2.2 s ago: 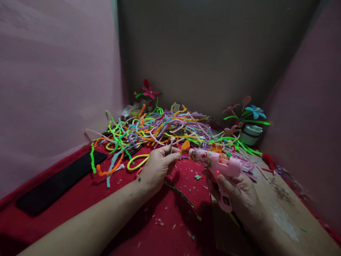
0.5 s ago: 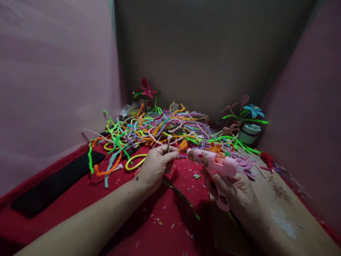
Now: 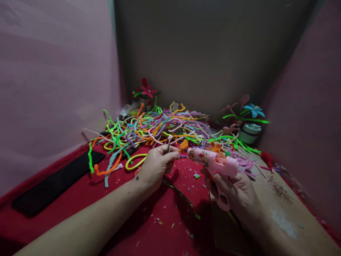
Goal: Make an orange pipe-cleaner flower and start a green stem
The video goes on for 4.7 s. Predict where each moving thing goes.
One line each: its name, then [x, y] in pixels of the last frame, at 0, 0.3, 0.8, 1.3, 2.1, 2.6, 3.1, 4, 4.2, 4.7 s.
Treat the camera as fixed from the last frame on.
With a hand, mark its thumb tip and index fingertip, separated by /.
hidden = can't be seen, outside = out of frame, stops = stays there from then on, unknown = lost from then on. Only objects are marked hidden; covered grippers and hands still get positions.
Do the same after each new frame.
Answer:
pink hot glue gun: [217, 166] [217, 166] [235, 169] [288, 210] [297, 216] stops
green wire stem with white stamens: [169, 149] [169, 149] [168, 149] [173, 150] [182, 160] [183, 159] [193, 164] [197, 171] stops
orange pipe-cleaner petal: [183, 145] [183, 145] [183, 147] [189, 148] [202, 159] [204, 163] [207, 163] [210, 164] stops
left hand: [181, 154]/[177, 154] [181, 154]/[178, 154] [181, 155]/[178, 154] [186, 156]/[181, 156] [196, 170]/[191, 168] [191, 160]/[191, 169] [196, 166]/[193, 171] [198, 171]/[193, 179] [198, 172]/[193, 179] [199, 176]/[192, 180]
right hand: [212, 177]/[206, 176] [213, 177]/[208, 179] [224, 182]/[222, 171] [288, 217]/[285, 202] [201, 180]/[196, 175] [201, 170]/[200, 168] [203, 170]/[202, 170] [201, 172]/[199, 168] [200, 173]/[199, 169] [199, 174]/[200, 175]

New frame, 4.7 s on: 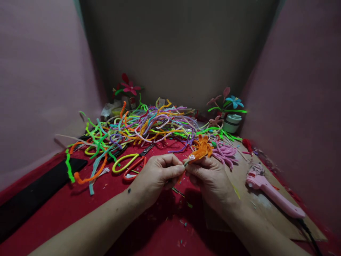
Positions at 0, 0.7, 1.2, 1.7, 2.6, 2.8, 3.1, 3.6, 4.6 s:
green wire stem with white stamens: [185, 164] [184, 164] [184, 163] [184, 163] [173, 165] [173, 165] [175, 166] [175, 165] [180, 183]
orange pipe-cleaner petal: [197, 156] [197, 155] [197, 156] [196, 156] [178, 141] [178, 141] [180, 142] [180, 143] [186, 148]
orange pipe-cleaner petal: hidden hidden hidden hidden hidden hidden hidden [200, 149] [199, 160]
left hand: [187, 168]/[180, 174] [188, 175]/[186, 166] [181, 172]/[186, 173] [184, 170]/[186, 176] [181, 156]/[178, 163] [180, 157]/[177, 163] [182, 158]/[179, 165] [182, 158]/[178, 164] [187, 166]/[186, 169]
right hand: [187, 166]/[188, 167] [186, 163]/[186, 162] [186, 164]/[188, 164] [187, 164]/[188, 164] [204, 136]/[204, 137] [200, 137]/[199, 137] [207, 133]/[203, 132] [208, 146]/[202, 144] [210, 157]/[209, 158]

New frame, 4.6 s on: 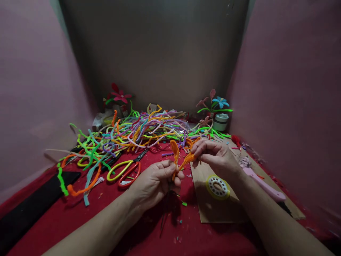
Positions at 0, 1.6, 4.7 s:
pink hot glue gun: [258, 181] [243, 136] hidden
green wire stem with white stamens: [172, 183] [160, 171] [154, 173]
orange pipe-cleaner petal: [175, 150] [157, 138] [154, 138]
orange pipe-cleaner petal: [188, 159] [172, 141] [167, 142]
left hand: [177, 166]/[177, 169] [165, 152]/[163, 155] [160, 150]/[160, 155]
right hand: [197, 156]/[196, 157] [237, 147]/[230, 151] unknown

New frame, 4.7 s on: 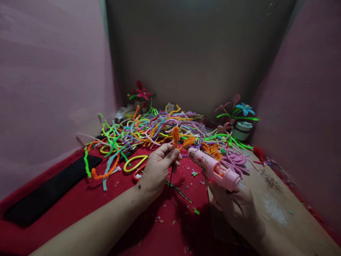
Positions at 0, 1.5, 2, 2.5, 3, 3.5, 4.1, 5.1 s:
pink hot glue gun: hidden [215, 174] [216, 173] [216, 173] [217, 172] [215, 181] [282, 200] [307, 217]
green wire stem with white stamens: [172, 172] [171, 172] [172, 172] [171, 173] [171, 172] [171, 172] [176, 172] [183, 178]
orange pipe-cleaner petal: [175, 137] [176, 137] [176, 137] [176, 137] [175, 136] [175, 136] [175, 134] [187, 143]
orange pipe-cleaner petal: [188, 143] [188, 143] [188, 143] [187, 143] [187, 143] [187, 142] [192, 142] [211, 147]

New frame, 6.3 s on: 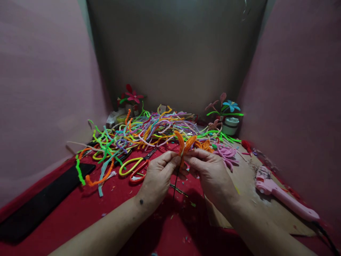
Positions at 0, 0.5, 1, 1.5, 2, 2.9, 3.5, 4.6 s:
green wire stem with white stamens: [177, 176] [178, 176] [179, 178] [178, 177] [179, 179] [181, 179] [181, 179] [184, 179]
orange pipe-cleaner petal: [180, 139] [181, 140] [183, 142] [186, 142] [188, 144] [190, 145] stops
orange pipe-cleaner petal: [190, 142] [191, 144] [194, 145] [197, 146] [195, 155] [197, 156] [197, 157] [197, 159]
left hand: [183, 158]/[188, 161] [186, 160]/[190, 164] [187, 162]/[191, 167] [187, 162]/[189, 169] [189, 164]/[190, 172] [190, 166]/[192, 172] [190, 165]/[189, 178] [192, 166]/[189, 175]
right hand: [185, 157]/[185, 158] [186, 157]/[187, 158] [187, 159]/[190, 158] [197, 153]/[197, 139] [201, 155]/[198, 159] [203, 155]/[200, 161] [201, 158]/[198, 163] [202, 161]/[197, 162]

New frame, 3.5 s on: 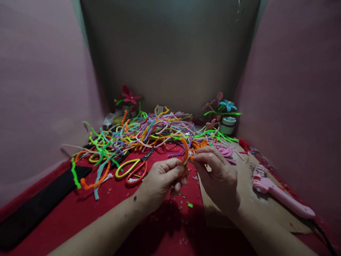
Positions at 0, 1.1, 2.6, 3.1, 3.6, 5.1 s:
green wire stem with white stamens: [177, 181] [179, 181] [183, 182] [172, 172] [172, 173] [181, 178]
orange pipe-cleaner petal: [185, 146] [187, 148] [192, 150] [169, 135] [172, 136] [182, 145]
orange pipe-cleaner petal: [192, 158] [192, 160] [203, 165] [178, 135] [181, 141] [191, 150]
orange pipe-cleaner petal: hidden hidden hidden hidden [205, 149] [198, 155]
left hand: [185, 166]/[185, 179] [188, 167]/[185, 176] [191, 177]/[194, 189] [174, 153]/[176, 159] [178, 156]/[180, 164] [187, 166]/[189, 172]
right hand: [197, 159]/[194, 163] [197, 162]/[192, 163] [189, 172]/[191, 177] [217, 149]/[212, 147] [209, 149]/[205, 149] [249, 170]/[244, 160]

